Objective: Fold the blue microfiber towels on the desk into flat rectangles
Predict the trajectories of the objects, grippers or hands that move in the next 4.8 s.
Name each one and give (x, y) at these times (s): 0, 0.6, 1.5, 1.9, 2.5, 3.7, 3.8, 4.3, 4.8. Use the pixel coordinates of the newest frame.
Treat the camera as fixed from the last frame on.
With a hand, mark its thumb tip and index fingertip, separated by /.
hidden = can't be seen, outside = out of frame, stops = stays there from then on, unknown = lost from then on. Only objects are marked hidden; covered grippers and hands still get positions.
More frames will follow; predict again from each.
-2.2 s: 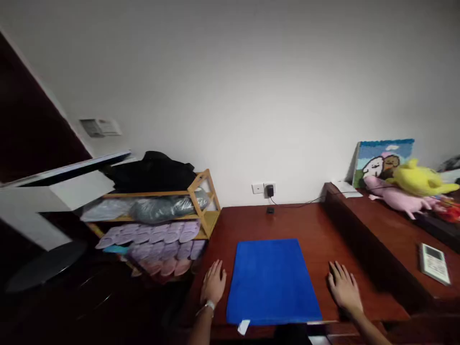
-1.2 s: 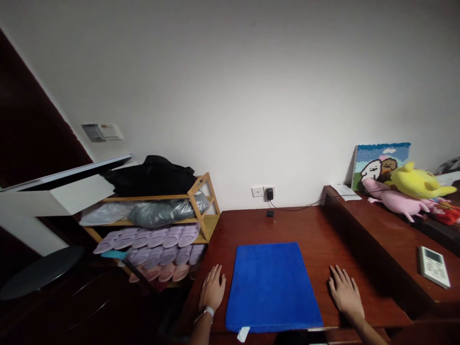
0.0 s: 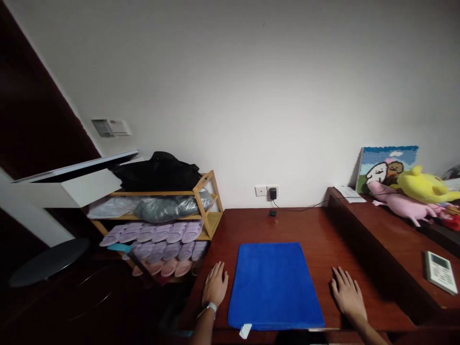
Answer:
left hand: (224, 272)/(224, 262) (225, 272)/(225, 262) (232, 262)/(234, 256) (297, 252)/(296, 242) (250, 252)/(246, 242) (247, 255)/(241, 246) (248, 255)/(242, 246) (248, 255)/(243, 246) (257, 251)/(253, 239)
right hand: (334, 282)/(335, 269) (334, 280)/(333, 269) (296, 253)/(297, 243) stops

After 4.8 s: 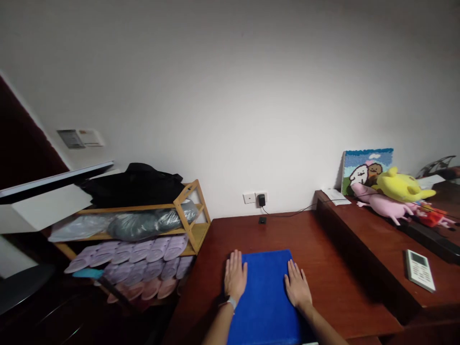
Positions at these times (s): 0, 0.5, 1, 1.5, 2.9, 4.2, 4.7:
left hand: (246, 263)/(242, 251) (257, 280)/(251, 266) (240, 284)/(234, 271) (239, 280)/(234, 270) (242, 304)/(237, 287) outside/(250, 320) outside/(254, 321)
right hand: (286, 274)/(289, 262) (287, 275)/(289, 263) (289, 284)/(291, 269) (291, 294)/(294, 277) (294, 308)/(295, 289) (295, 309)/(296, 289) (297, 341)/(295, 314)

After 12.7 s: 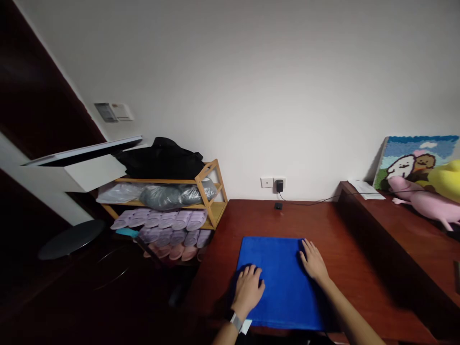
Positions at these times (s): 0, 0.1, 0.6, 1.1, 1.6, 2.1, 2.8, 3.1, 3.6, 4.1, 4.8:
left hand: (261, 278)/(263, 269) (267, 266)/(269, 262) (272, 247)/(269, 237) (256, 244)/(254, 234) (278, 249)/(273, 237) (253, 249)/(250, 237) (261, 262)/(255, 249) (249, 265)/(243, 251) (288, 271)/(284, 254) (257, 283)/(252, 265) (255, 285)/(249, 267)
right hand: (302, 251)/(302, 241) (299, 251)/(301, 240) (298, 251)/(302, 240) (298, 250)/(302, 239) (298, 250)/(302, 239) (298, 251)/(302, 241) (300, 258)/(303, 246) (303, 265)/(305, 252) (304, 275)/(306, 260) (305, 275)/(307, 260) (306, 297)/(310, 278)

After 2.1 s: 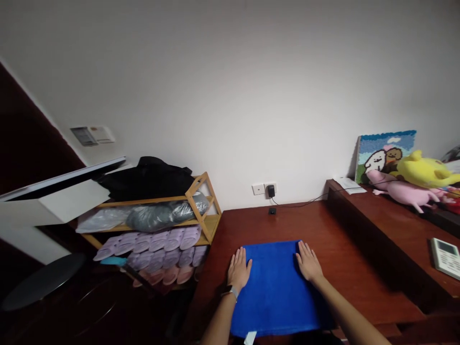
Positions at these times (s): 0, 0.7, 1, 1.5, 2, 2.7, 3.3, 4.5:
left hand: (252, 260)/(247, 248) (261, 272)/(254, 259) (249, 277)/(242, 264) (288, 276)/(283, 260) (259, 294)/(252, 276) (257, 297)/(250, 279) (264, 312)/(258, 290) (300, 302)/(294, 282)
right hand: (296, 255)/(298, 244) (298, 261)/(300, 249) (302, 268)/(303, 255) (304, 278)/(305, 263) (305, 277)/(306, 262) (308, 300)/(310, 281) (310, 300)/(309, 281) (314, 313)/(312, 292)

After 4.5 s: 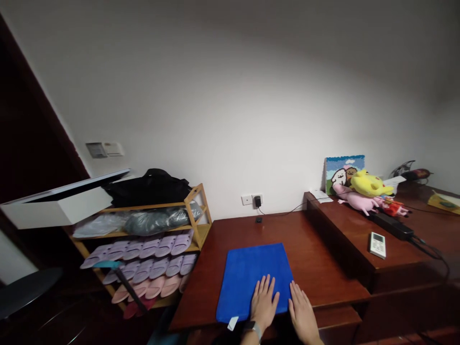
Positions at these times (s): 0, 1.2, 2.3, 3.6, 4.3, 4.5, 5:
left hand: (277, 291)/(274, 277) (255, 273)/(254, 259) (241, 255)/(238, 249) (270, 251)/(268, 244) (239, 256)/(235, 249) (240, 256)/(235, 249) (246, 252)/(242, 245)
right hand: (288, 300)/(288, 285) (277, 251)/(278, 243) stops

